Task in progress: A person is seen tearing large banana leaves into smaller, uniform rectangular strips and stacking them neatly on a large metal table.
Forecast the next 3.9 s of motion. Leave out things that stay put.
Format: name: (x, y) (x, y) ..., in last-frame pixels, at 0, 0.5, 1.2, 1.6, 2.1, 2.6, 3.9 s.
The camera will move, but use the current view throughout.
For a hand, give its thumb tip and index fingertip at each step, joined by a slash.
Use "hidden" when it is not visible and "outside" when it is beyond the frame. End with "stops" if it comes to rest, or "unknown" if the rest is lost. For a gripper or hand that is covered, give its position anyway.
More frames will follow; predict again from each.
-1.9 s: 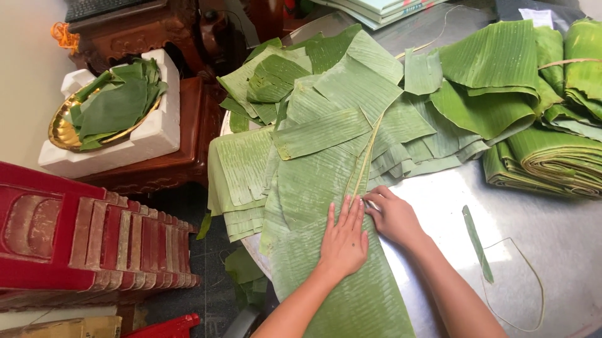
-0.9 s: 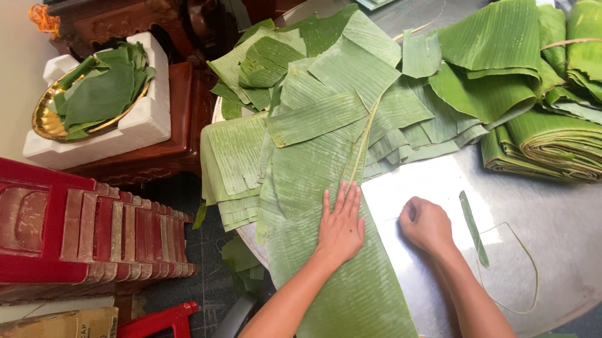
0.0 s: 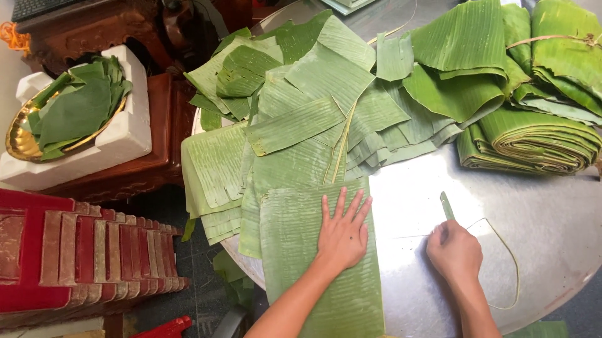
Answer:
large rectangular banana leaf sheet: (322, 263) (323, 264) (316, 258) (318, 259) (317, 256) (316, 256) (315, 245)
narrow banana leaf scrap: (451, 216) (451, 216) (451, 216) (451, 216) (451, 216) (451, 216) (462, 239)
thin curved leaf fiber: (514, 258) (514, 258) (514, 258) (514, 258) (514, 258) (514, 258) (534, 264)
left hand: (366, 226)/(370, 197) (365, 251)/(362, 219) (363, 247)/(364, 217) (362, 246)/(356, 214) (361, 244)/(355, 214) (360, 246)/(358, 213) (368, 267)/(365, 235)
right hand: (440, 231)/(441, 236) (393, 250)/(389, 235) (447, 253)/(443, 249) (373, 242)/(376, 244) (378, 241)/(381, 247) (390, 248)/(393, 255) (475, 272)/(483, 271)

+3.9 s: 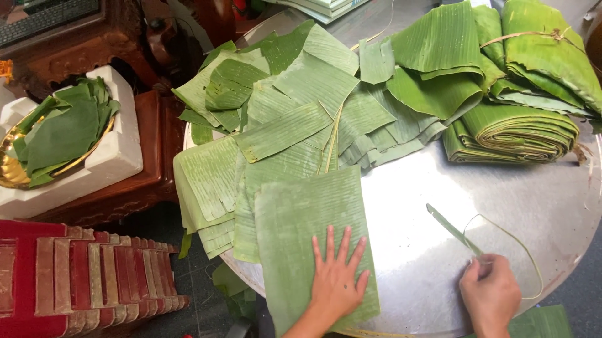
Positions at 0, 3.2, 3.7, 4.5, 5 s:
large rectangular banana leaf sheet: (315, 252) (386, 259) (482, 293) hidden hidden
rounded tapering banana leaf piece: (284, 165) (284, 165) (284, 165) (277, 194) (364, 263)
yellow-edged banana leaf strip: (283, 132) (283, 132) (283, 132) (283, 132) (309, 177)
narrow banana leaf scrap: (456, 233) (470, 243) hidden hidden hidden
thin curved leaf fiber: (527, 252) (533, 269) hidden hidden hidden
left hand: (369, 269)/(363, 237) (343, 301)/(341, 273) (295, 271)/(293, 253) (316, 171)/(307, 165) (363, 203)/(362, 211)
right hand: (473, 264)/(479, 263) (437, 277)/(449, 262) (542, 312)/(546, 301) unknown

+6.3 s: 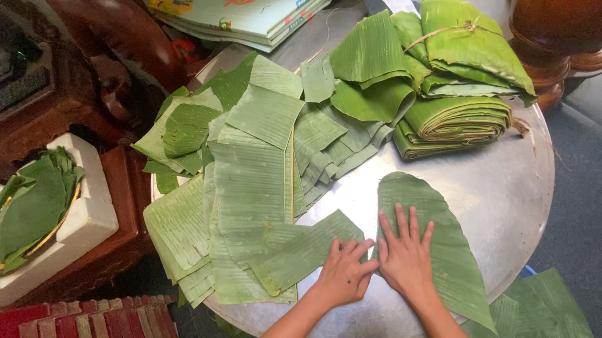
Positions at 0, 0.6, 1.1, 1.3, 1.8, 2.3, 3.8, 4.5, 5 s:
rounded tapering banana leaf piece: (433, 244) (431, 247) (436, 248) (424, 242) (545, 300) (529, 312) (527, 318) stops
yellow-edged banana leaf strip: (306, 252) (291, 260) (252, 258) (305, 228) (365, 236) (364, 232) (415, 263) (468, 236) (468, 236)
dark green banana leaf strip: hidden hidden hidden (321, 248) (332, 236) (336, 237) (324, 235) (324, 248) (323, 245)
left hand: (364, 272)/(367, 270) (349, 256)/(350, 259) (285, 209)/(285, 211) (342, 283)/(360, 271) (385, 302)/(367, 257) (349, 294)/(383, 268) (344, 254)/(333, 227) (337, 270)/(355, 248) (354, 266)/(354, 237)
right hand: (380, 242)/(381, 212) (380, 242)/(382, 213) (384, 243)/(385, 213) (409, 215)/(437, 179) (548, 290)/(566, 278) (584, 305)/(589, 295) (416, 274)/(429, 296) (365, 307)/(362, 290) (390, 328)/(381, 325)

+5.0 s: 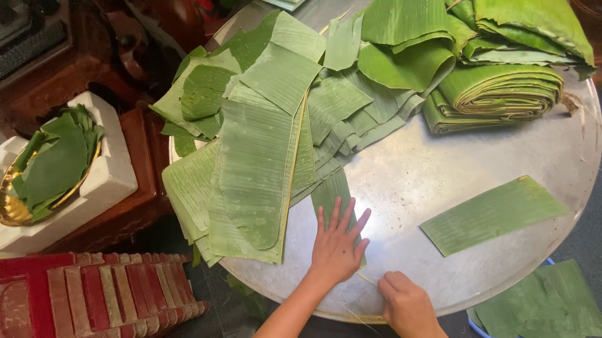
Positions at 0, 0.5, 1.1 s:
dark green banana leaf strip: (338, 216) (338, 220) (358, 223)
left hand: (368, 239)/(370, 209) (365, 267)/(360, 234) (349, 272)/(351, 251)
right hand: (398, 301)/(389, 297) (422, 287)/(430, 267) (366, 258)/(363, 242)

